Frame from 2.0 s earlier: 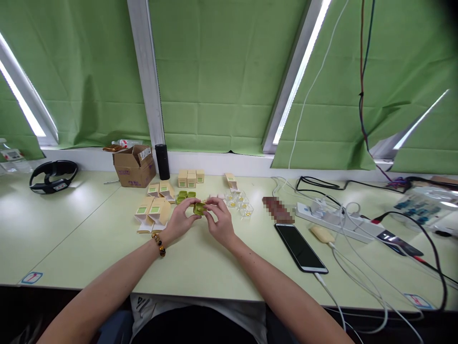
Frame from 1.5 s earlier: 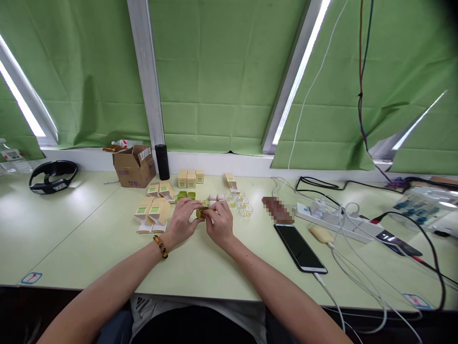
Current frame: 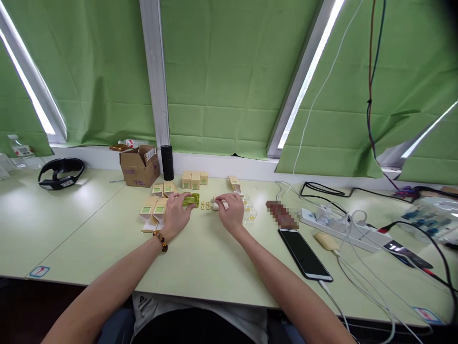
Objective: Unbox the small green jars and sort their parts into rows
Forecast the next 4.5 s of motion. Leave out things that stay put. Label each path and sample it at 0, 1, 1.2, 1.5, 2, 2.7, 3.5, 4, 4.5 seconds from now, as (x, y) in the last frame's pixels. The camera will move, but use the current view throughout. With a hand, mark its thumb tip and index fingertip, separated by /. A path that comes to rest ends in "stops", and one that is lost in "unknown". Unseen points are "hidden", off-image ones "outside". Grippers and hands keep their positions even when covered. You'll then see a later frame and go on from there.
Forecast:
green square jar lid: (188, 203) (187, 204) (187, 203) (184, 202) (192, 197) (192, 205) (194, 210) stops
left hand: (192, 204)/(191, 195) (192, 206)/(191, 205) (193, 204)/(191, 204) (194, 200)/(191, 202) (187, 193)/(193, 199) (188, 208)/(192, 212) (192, 211)/(191, 216) (193, 212)/(193, 214) (190, 204)/(192, 205)
right hand: (219, 198)/(215, 201) (212, 198)/(209, 198) (213, 192)/(210, 195) (206, 223)/(204, 225) (203, 231)/(200, 230) stops

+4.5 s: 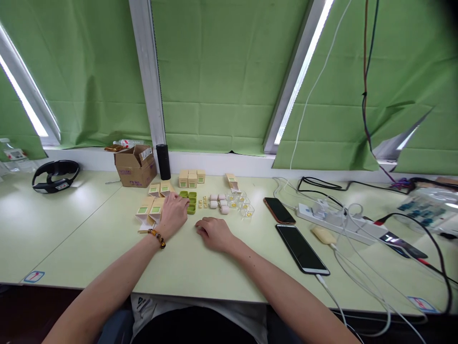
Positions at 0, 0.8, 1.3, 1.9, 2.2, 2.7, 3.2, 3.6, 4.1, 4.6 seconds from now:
small tan carton with green label: (201, 177) (201, 177) (201, 177) (205, 176) (207, 176) (203, 204) (203, 216) stops
left hand: (187, 204)/(189, 204) (198, 180)/(198, 172) (201, 182)/(201, 171) (203, 180)/(206, 175) (207, 179)/(208, 172) (200, 192)/(194, 189) (202, 210)/(196, 202) (204, 217)/(196, 200) (204, 222)/(201, 203) (198, 219)/(205, 205)
right hand: (201, 230)/(198, 228) (201, 231)/(197, 228) (200, 232)/(198, 230) (199, 232)/(197, 231) (200, 230)/(198, 229) (213, 213)/(216, 197) (205, 227)/(207, 206) (203, 224)/(207, 203) (206, 220)/(213, 202) (209, 222)/(207, 205)

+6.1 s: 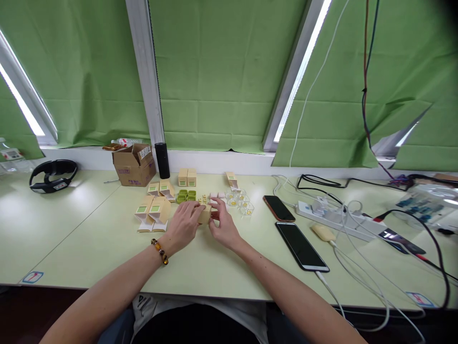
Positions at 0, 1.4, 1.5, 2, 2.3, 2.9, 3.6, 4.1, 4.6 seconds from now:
small tan carton with green label: (205, 215) (208, 210) (208, 210) (206, 209) (207, 209) (204, 207) (191, 200) (196, 198) (207, 201)
small jar with green lid: hidden hidden hidden hidden hidden (211, 212) (210, 219) (210, 223) (210, 223)
left hand: (196, 220)/(206, 208) (198, 220)/(204, 206) (198, 219)/(205, 208) (198, 219)/(206, 201) (198, 218)/(205, 200) (195, 217)/(209, 202) (192, 201)/(185, 190) (189, 199)/(195, 197) (197, 206)/(199, 196)
right hand: (208, 221)/(210, 199) (220, 208)/(223, 195) (221, 206)/(226, 194) (217, 214)/(207, 209) (213, 213)/(214, 221) (211, 208)/(213, 211) (214, 211)/(215, 214) (213, 208)/(211, 204) (210, 210)/(209, 203)

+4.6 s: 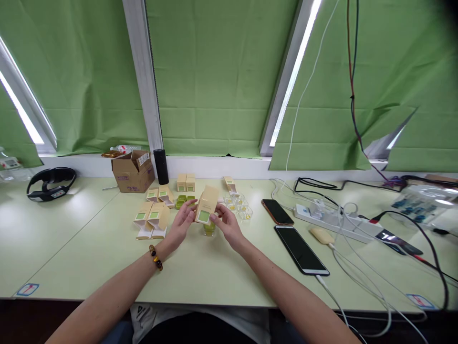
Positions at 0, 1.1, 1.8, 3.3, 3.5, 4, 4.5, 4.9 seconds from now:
left hand: (196, 212)/(198, 202) (203, 222)/(202, 203) (202, 224)/(204, 206) (200, 230)/(203, 203) (202, 226)/(201, 203) (198, 221)/(200, 205) (202, 223)/(197, 201) (201, 218)/(199, 209)

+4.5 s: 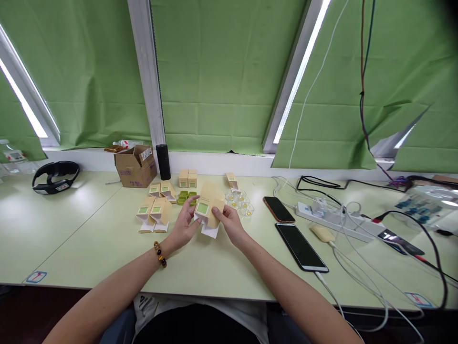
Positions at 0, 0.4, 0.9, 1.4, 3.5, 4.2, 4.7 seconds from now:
small tan carton with green label: (209, 207) (212, 206) (203, 219) (207, 219) (215, 181) (218, 180) (223, 179)
left hand: (204, 218)/(199, 196) (203, 214)/(201, 205) (192, 211)/(193, 215) (194, 214)/(195, 215) (213, 181)/(211, 183) (222, 191)/(219, 188) (226, 190)/(223, 186)
right hand: (214, 207)/(209, 207) (215, 206)/(212, 206) (220, 214)/(218, 203) (220, 211)/(216, 204) (216, 218)/(214, 228) stops

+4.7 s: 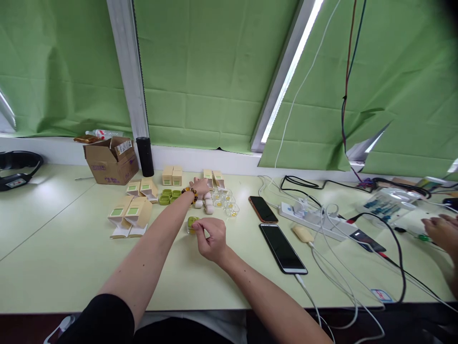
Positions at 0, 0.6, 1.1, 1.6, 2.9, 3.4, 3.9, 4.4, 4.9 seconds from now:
small jar with green lid: (192, 224) (192, 224) (192, 224) (192, 224) (185, 204) (180, 207) (188, 214) (194, 214) (186, 216)
clear outer jar shell: hidden hidden hidden (193, 230) (184, 211) (176, 211) (184, 219) (194, 221) (192, 217)
left hand: (211, 189)/(209, 184) (206, 189)/(208, 180) (207, 187)/(207, 179) (188, 198)/(197, 191) (182, 207)/(185, 202) (174, 204)/(189, 211) (189, 224)/(185, 209) (184, 218)/(187, 204) (183, 213)/(185, 214)
right hand: (196, 224)/(195, 235) (196, 222)/(194, 232) (196, 221)/(194, 232) (203, 216)/(201, 209) (196, 214)/(195, 201) (193, 217)/(192, 205) (188, 222)/(192, 205) (187, 224)/(192, 207) (183, 227)/(192, 203)

